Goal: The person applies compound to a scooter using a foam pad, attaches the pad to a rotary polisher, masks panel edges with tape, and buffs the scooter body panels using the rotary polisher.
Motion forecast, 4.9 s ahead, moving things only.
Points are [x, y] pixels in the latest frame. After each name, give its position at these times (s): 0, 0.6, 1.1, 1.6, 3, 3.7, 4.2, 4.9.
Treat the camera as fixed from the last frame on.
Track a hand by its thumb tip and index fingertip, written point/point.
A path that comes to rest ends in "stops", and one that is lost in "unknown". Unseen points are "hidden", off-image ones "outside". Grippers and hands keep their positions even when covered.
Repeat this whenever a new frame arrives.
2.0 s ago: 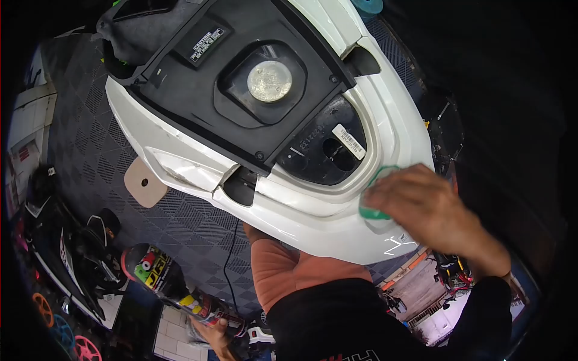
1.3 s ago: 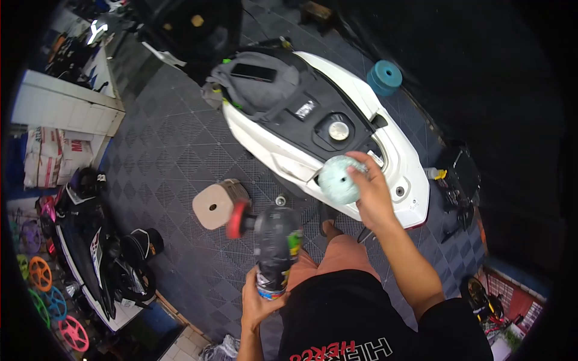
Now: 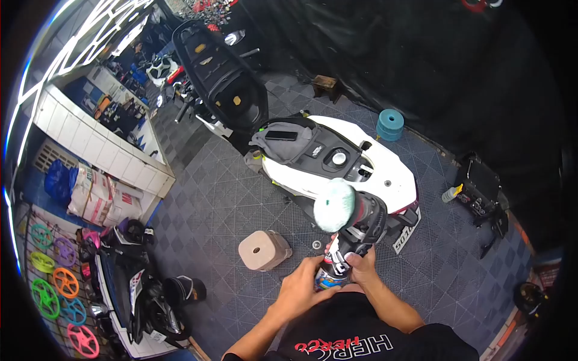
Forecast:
green foam polishing pad: [334, 206] [345, 284] [362, 293] [359, 290] [381, 235] [363, 165] [346, 188] [342, 167]
black rotary polisher with stickers: [350, 239] [393, 268] [402, 278] [402, 271] [422, 255] [396, 175] [374, 172] [375, 156]
left hand: [335, 292]/[321, 258] [352, 307]/[343, 244] [373, 319]/[357, 251] [372, 309]/[366, 254] [387, 262]/[375, 196] [418, 226]/[408, 212] [396, 190]/[400, 186] [304, 137]/[320, 131]
right hand: [346, 257]/[343, 231] [379, 300]/[399, 246] [381, 306]/[432, 252] [384, 297]/[432, 245] [413, 273]/[427, 226] [385, 177]/[390, 170] [357, 174]/[367, 161] [366, 167]/[382, 151]

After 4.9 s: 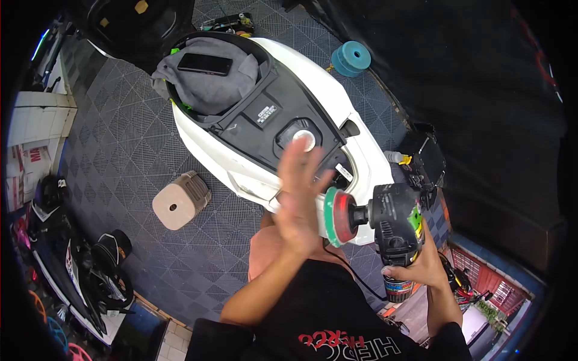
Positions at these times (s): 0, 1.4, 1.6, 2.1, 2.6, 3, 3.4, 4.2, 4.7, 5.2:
green foam polishing pad: [331, 218] [323, 224] [323, 228] [311, 221] [309, 221] [311, 222] [308, 221] [311, 222] [302, 218] [298, 215]
black rotary polisher with stickers: [397, 235] [372, 220] [371, 220] [355, 215] [352, 212] [354, 215] [351, 213] [352, 214] [341, 208] [339, 205]
left hand: [285, 194]/[309, 140] [410, 272]/[416, 259] [413, 275]/[416, 253] [403, 274]/[412, 250] [401, 273]/[410, 252] [401, 274]/[409, 254] [398, 271]/[403, 253] [402, 272]/[410, 255] [397, 267]/[406, 250] [390, 263]/[400, 247]
right hand: [384, 272]/[403, 214] [360, 241]/[372, 196] [354, 240]/[367, 194] [341, 233]/[356, 183] [336, 239]/[342, 178] [334, 236]/[341, 176] [329, 230]/[340, 178] [335, 234]/[339, 175] [332, 229]/[333, 171] [330, 224]/[330, 170]

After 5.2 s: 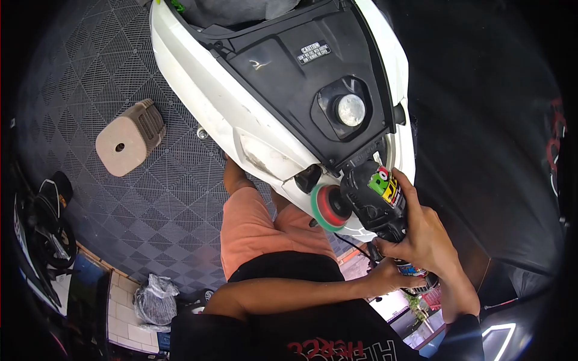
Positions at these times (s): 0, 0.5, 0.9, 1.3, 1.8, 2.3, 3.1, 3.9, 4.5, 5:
green foam polishing pad: [322, 209] [349, 218] [330, 214] [351, 222] [347, 227] [377, 227] [379, 227] [367, 229] [362, 231] [346, 229]
black rotary polisher with stickers: [383, 212] [404, 224] [389, 215] [404, 228] [399, 227] [431, 245] [430, 234] [419, 236] [415, 237] [406, 237]
left hand: [420, 285]/[424, 266] [434, 288]/[435, 270] [428, 282]/[428, 263] [433, 292]/[435, 274] [435, 289]/[437, 274] [437, 307]/[446, 287] [454, 270]/[458, 264] [444, 278]/[451, 264] [440, 279]/[447, 263] [431, 279]/[436, 264]
right hand: [386, 245]/[398, 174] [405, 250]/[420, 187] [393, 243]/[406, 176] [407, 254]/[424, 193] [407, 257]/[419, 196] [429, 280]/[443, 211] [428, 252]/[421, 205] [417, 253]/[410, 208] [415, 251]/[406, 211] [409, 242]/[397, 213]

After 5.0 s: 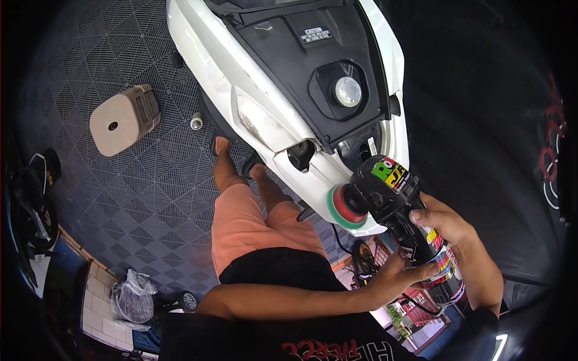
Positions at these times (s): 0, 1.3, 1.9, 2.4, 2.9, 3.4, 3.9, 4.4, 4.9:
green foam polishing pad: [340, 208] [371, 226] [398, 229] [392, 211] [387, 205] [370, 212] [409, 194] [418, 179] [373, 168]
black rotary polisher with stickers: [405, 218] [427, 242] [433, 260] [437, 234] [436, 218] [426, 221] [446, 235] [384, 237] [353, 223]
left hand: [435, 265]/[437, 251] [448, 287]/[447, 275] [442, 303]/[439, 281] [457, 277]/[456, 255] [464, 254]/[461, 242] [460, 256]/[454, 241] [452, 287]/[447, 254] [332, 303]/[334, 255] [325, 307]/[321, 254]
right hand: [411, 218]/[394, 195] [438, 244]/[420, 216] [441, 271]/[435, 236] [441, 240]/[430, 202] [435, 215]/[424, 189] [426, 214]/[412, 197] [453, 243]/[452, 202] [405, 272]/[404, 240] [388, 265]/[368, 227]

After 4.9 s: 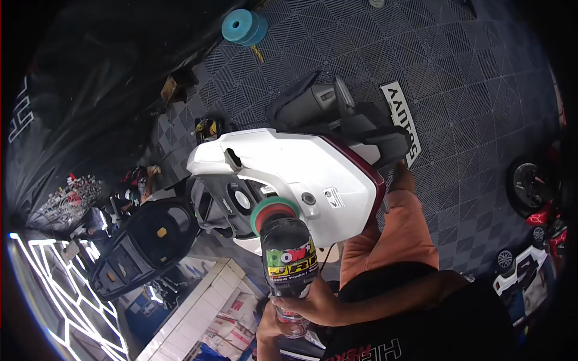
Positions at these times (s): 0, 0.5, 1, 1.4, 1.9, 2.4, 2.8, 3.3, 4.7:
green foam polishing pad: [271, 211] [266, 200] [267, 199] [279, 221] [271, 201] [274, 207] [267, 226] [278, 217] [273, 224]
black rotary polisher with stickers: [289, 266] [282, 257] [286, 256] [297, 272] [288, 256] [292, 262] [280, 276] [284, 269] [277, 271]
left hand: [297, 327]/[290, 295] [281, 332]/[276, 290] [285, 329]/[280, 291] [290, 328]/[286, 295] [278, 326]/[278, 289] [285, 326]/[280, 291] [259, 315]/[260, 284] [256, 310]/[256, 278] [248, 307]/[245, 278]
right hand: [277, 303]/[287, 266] [268, 291]/[282, 255] [268, 290]/[282, 258] [281, 303]/[278, 292] [268, 290]/[274, 265] [271, 297]/[275, 277] [260, 304]/[261, 286] [263, 294]/[266, 276] [264, 293]/[262, 269]

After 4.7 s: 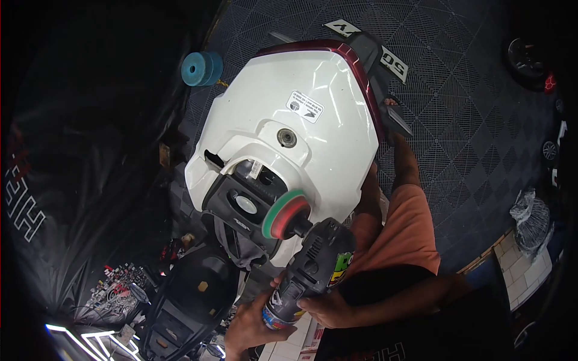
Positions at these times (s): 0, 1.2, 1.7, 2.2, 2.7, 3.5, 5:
green foam polishing pad: [281, 211] [282, 228] [283, 211] [255, 185] [235, 258] [160, 179] [246, 217]
black rotary polisher with stickers: [311, 269] [308, 280] [311, 270] [301, 256] [297, 320] [213, 316] [237, 274]
left hand: [292, 329]/[276, 293] [287, 335]/[273, 296] [291, 339]/[267, 297] [298, 342]/[281, 297] outside/[326, 335] outside/[348, 286] outside/[285, 279]
right hand: [297, 302]/[288, 272] [298, 308]/[282, 283] [302, 302]/[286, 279] [284, 287]/[277, 279] outside/[269, 351] outside/[257, 287] [220, 299]/[230, 238]

